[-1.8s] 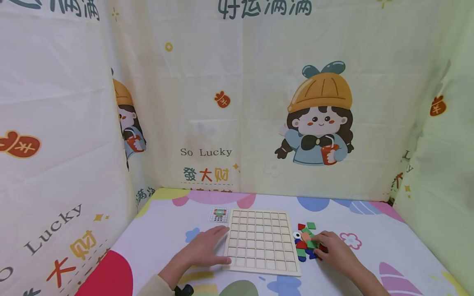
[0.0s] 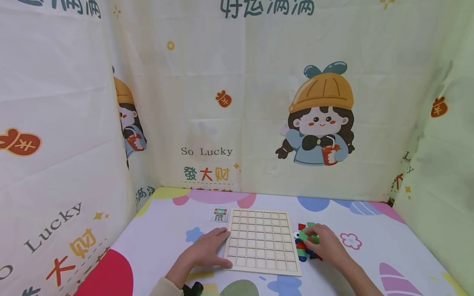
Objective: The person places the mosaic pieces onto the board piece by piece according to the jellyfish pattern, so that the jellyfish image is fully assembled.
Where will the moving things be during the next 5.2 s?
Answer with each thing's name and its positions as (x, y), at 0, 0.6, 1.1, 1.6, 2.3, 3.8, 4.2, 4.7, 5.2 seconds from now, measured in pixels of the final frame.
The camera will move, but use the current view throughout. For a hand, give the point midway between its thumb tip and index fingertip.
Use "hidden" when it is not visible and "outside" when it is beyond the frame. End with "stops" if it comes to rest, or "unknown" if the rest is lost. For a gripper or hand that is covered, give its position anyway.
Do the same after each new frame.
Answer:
green square mosaic piece: (303, 236) (294, 232) (284, 230) (279, 230) (276, 228) (269, 223) stops
right hand: (305, 243) (295, 236) (286, 235) (281, 235) (278, 232) (270, 225) (269, 224) (269, 224) (277, 224)

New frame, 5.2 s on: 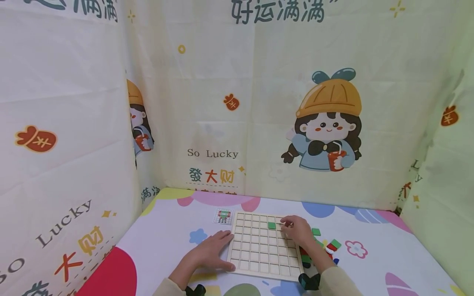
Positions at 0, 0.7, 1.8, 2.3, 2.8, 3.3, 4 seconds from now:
red quarter-circle mosaic piece: (307, 232) (307, 232) (302, 228) (301, 227) (294, 225) (287, 226) (283, 227)
right hand: (282, 228) (305, 234) (300, 232) (298, 232) (291, 231) (284, 231) (285, 230)

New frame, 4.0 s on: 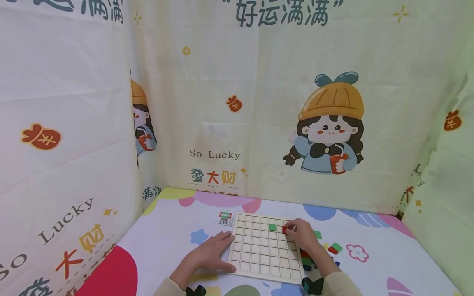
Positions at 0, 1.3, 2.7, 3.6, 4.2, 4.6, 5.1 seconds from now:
green square mosaic piece: (318, 234) (318, 234) (318, 234) (317, 235) (311, 234) (302, 234) (291, 231)
right hand: (286, 232) (282, 231) (316, 236) (319, 240) (314, 238) (305, 237) (293, 234)

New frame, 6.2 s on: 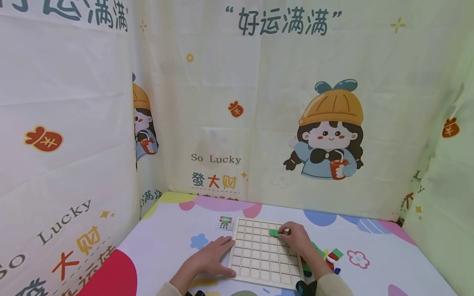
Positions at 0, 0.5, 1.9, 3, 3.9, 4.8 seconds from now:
green square mosaic piece: (276, 234) (271, 232) (265, 232) stops
right hand: (279, 238) (273, 236) (273, 236) (317, 250) stops

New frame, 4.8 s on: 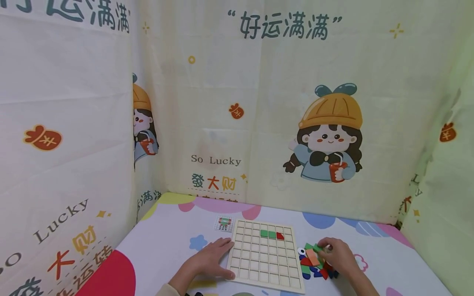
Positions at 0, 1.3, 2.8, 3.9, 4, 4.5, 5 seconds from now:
green square mosaic piece: (318, 248) (284, 238) (255, 232) stops
right hand: (319, 254) (286, 242) (257, 237) (290, 240) (293, 242) (301, 255) (306, 265)

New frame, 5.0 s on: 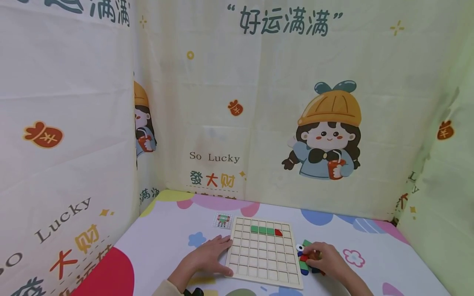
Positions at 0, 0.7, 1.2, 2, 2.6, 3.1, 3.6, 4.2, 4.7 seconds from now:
red quarter-circle mosaic piece: (304, 258) (292, 244) (281, 235) (273, 231) (260, 229) (250, 229) (245, 229) stops
right hand: (305, 262) (293, 248) (284, 239) (274, 236) (261, 234) (252, 232) (248, 233) stops

